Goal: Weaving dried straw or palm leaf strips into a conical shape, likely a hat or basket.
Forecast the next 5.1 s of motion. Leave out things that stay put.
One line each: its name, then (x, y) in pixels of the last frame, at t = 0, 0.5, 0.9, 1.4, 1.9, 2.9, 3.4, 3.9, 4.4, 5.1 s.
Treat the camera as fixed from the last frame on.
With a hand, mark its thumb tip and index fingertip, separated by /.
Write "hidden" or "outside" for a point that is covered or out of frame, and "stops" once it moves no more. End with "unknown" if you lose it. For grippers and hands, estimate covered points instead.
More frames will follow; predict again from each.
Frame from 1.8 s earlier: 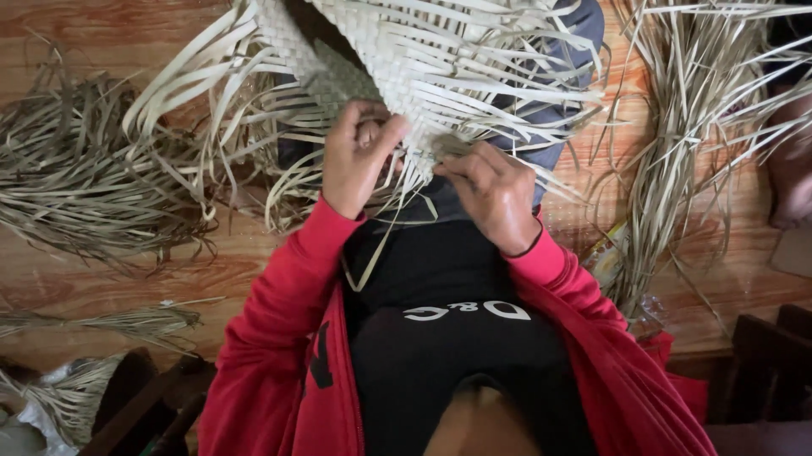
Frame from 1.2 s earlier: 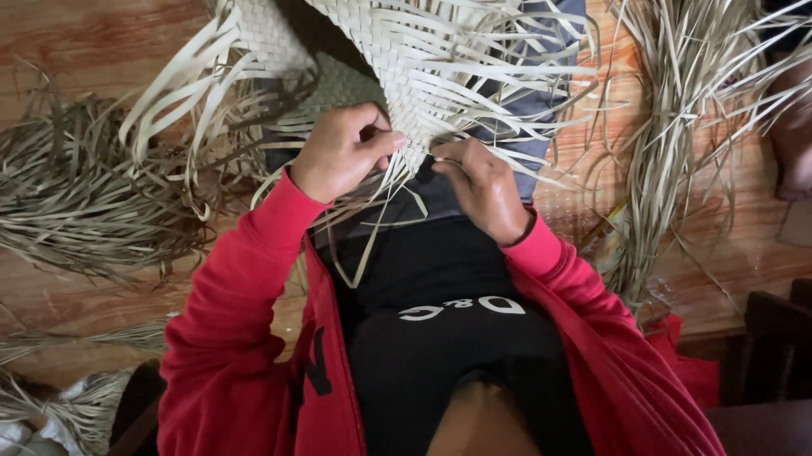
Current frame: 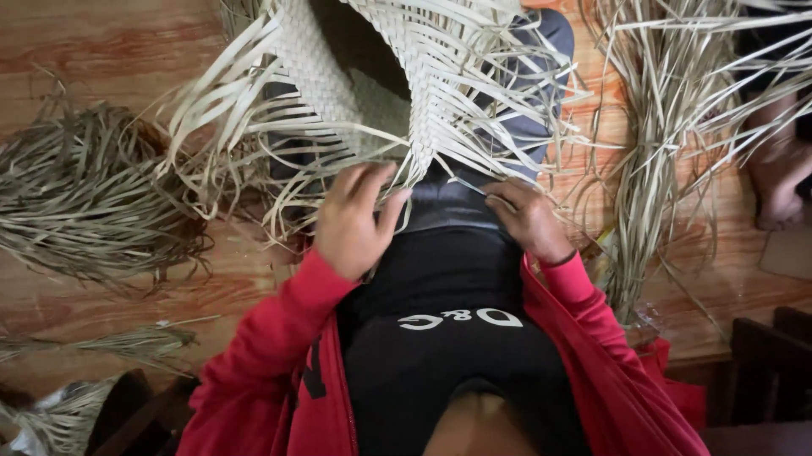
woven palm leaf basket: (393, 70) (375, 54) (356, 44) (396, 33) (496, 31) (498, 70) (490, 73) (489, 69) (481, 68) (483, 72)
thin metal weaving pin: (469, 186) hidden hidden hidden hidden (486, 162) hidden hidden hidden hidden
left hand: (407, 188)/(395, 166) (404, 137)/(393, 131) (388, 127)/(373, 113) (422, 95)/(416, 83) (393, 82)/(394, 69) (456, 164)/(439, 126) (462, 154)/(445, 150) (439, 153)/(436, 160) (431, 151)/(432, 158) (439, 165)/(441, 163)
right hand: (486, 201)/(482, 191) (541, 211)/(541, 211) (575, 248)/(576, 242) (595, 247)/(597, 248) (666, 240)/(668, 235) (495, 179)/(495, 171) (488, 176)/(481, 171) (484, 173)/(476, 166) stops

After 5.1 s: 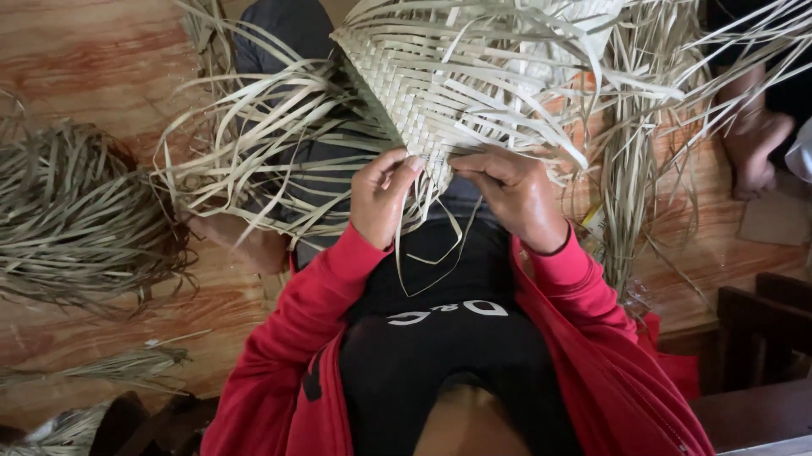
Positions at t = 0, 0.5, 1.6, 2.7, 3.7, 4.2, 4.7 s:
woven palm leaf basket: (454, 66) (461, 66) (462, 78) (483, 56) (486, 40) (469, 35) (474, 32)
thin metal weaving pin: hidden hidden (460, 172) (446, 167) (432, 145) (417, 127) (419, 123)
left hand: (420, 163)/(421, 160) (408, 165)/(414, 161) (413, 166)/(420, 161) (411, 149)/(405, 187) (425, 206)/(425, 210) unknown
right hand: (461, 169)/(452, 165) (467, 181)/(450, 176) (468, 173)/(465, 174) (454, 177)/(456, 163) (441, 154)/(448, 147) (427, 138)/(435, 130) (429, 136)/(437, 127)

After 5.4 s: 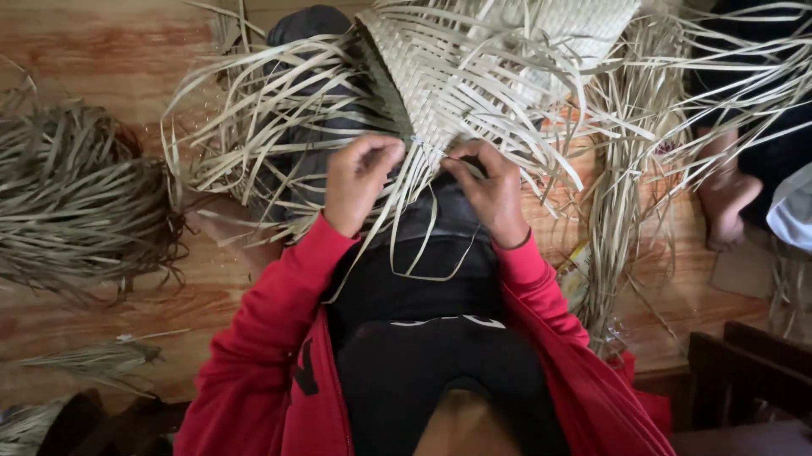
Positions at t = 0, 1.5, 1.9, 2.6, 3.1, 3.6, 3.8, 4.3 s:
woven palm leaf basket: (463, 63) (470, 76) (465, 74) stops
thin metal weaving pin: (431, 147) (436, 165) (432, 163) (431, 162) (431, 164) (431, 169) (436, 170) (447, 173)
left hand: (398, 150)/(399, 145) (417, 160)/(410, 150) (410, 162)/(406, 155) (415, 164)/(407, 156) (414, 163)/(407, 157) (412, 163)/(400, 155) (408, 145)/(393, 141) (426, 160)/(410, 153)
right hand: (441, 163)/(449, 155) (442, 175)/(451, 166) (442, 172)/(450, 164) (440, 173)/(448, 165) (443, 175)/(449, 168) (440, 177)/(447, 169) (446, 181)/(445, 177) (443, 175)/(452, 168)

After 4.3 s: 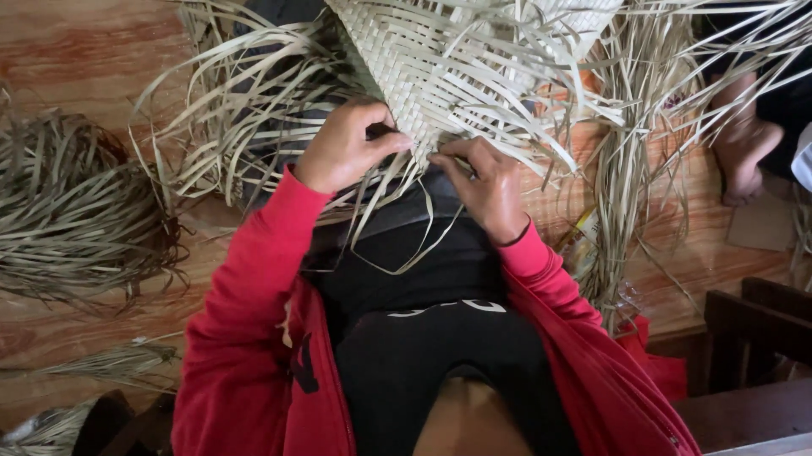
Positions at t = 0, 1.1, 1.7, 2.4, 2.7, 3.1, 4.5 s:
woven palm leaf basket: (444, 53) (440, 53) (446, 48) (440, 42) (427, 42) (434, 39) (434, 56)
thin metal weaving pin: (434, 155) hidden (450, 169) (455, 159) (514, 155) hidden hidden
left hand: (411, 143)/(395, 136) (399, 135)/(380, 139) (318, 102)/(330, 91) (413, 138)/(402, 135) (409, 132)/(397, 127) (411, 128)/(398, 119) (388, 117)/(386, 121)
right hand: (430, 157)/(440, 149) (695, 184)/(690, 180) (458, 160)/(456, 154) (447, 158)/(450, 152) (518, 167)/(523, 158) (555, 178)/(565, 178) (461, 157)/(447, 151)

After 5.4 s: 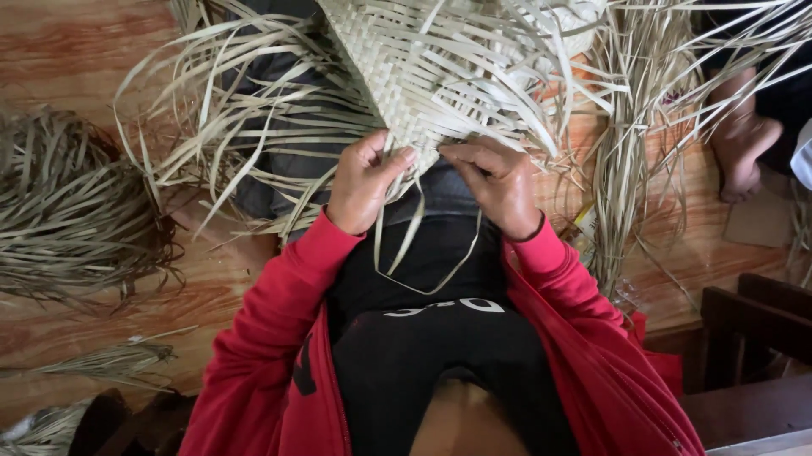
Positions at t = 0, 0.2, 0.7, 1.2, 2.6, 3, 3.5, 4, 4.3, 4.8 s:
woven palm leaf basket: (434, 61) (432, 60) (432, 60) (432, 64) (431, 58) (428, 57) (431, 58) (435, 59) (437, 45) (430, 43)
left hand: (421, 147)/(413, 155) (414, 148)/(408, 152) (408, 137)/(407, 155) (407, 145)/(403, 164) (391, 147)/(401, 146) (386, 147)/(393, 149) (388, 152)/(396, 144) (398, 158)/(406, 158) (348, 216)/(337, 229) (167, 248)/(165, 237)
right hand: (452, 156)/(443, 152) (451, 152)/(436, 146) (459, 165)/(429, 154) (447, 160)/(439, 159) (445, 159)/(441, 157) (433, 161)/(433, 157) (438, 166)/(445, 153) (432, 161)/(447, 148) (423, 131)/(434, 123) (417, 133)/(432, 125)

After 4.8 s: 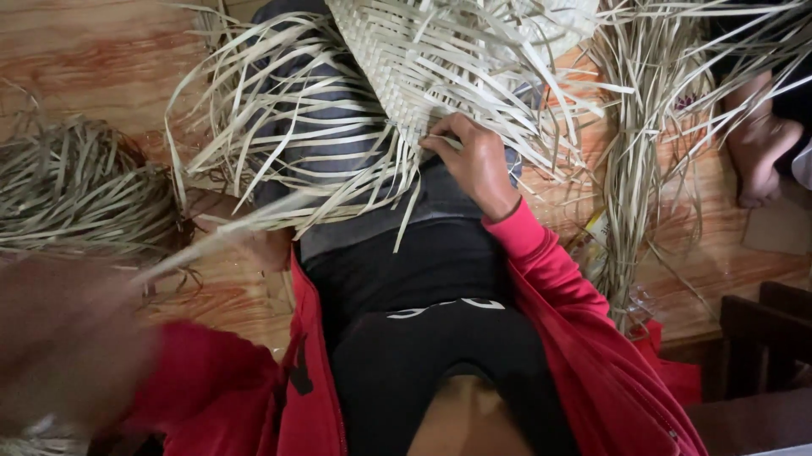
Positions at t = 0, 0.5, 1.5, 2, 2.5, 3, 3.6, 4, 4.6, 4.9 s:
thin metal weaving pin: (422, 152) (417, 146) (414, 150) (413, 151) (429, 154) (473, 163) (517, 172) (541, 177) hidden hidden
left hand: (180, 248)/(179, 237) (387, 163)/(389, 159) (385, 149)/(388, 148) (387, 145)/(391, 143) (384, 117)/(392, 135) (409, 145)/(392, 150) (401, 146)/(389, 147) (394, 144)/(380, 143) (394, 140)/(382, 131) (399, 141)/(385, 136)
right hand: (420, 139)/(434, 131) (426, 152)/(438, 140) (425, 157)/(436, 146) (425, 158)/(435, 147) (431, 153)/(441, 147) (429, 160)/(435, 150) (469, 176)/(460, 158) (551, 185)/(545, 174) (729, 196)/(711, 187) (481, 167)/(480, 155)

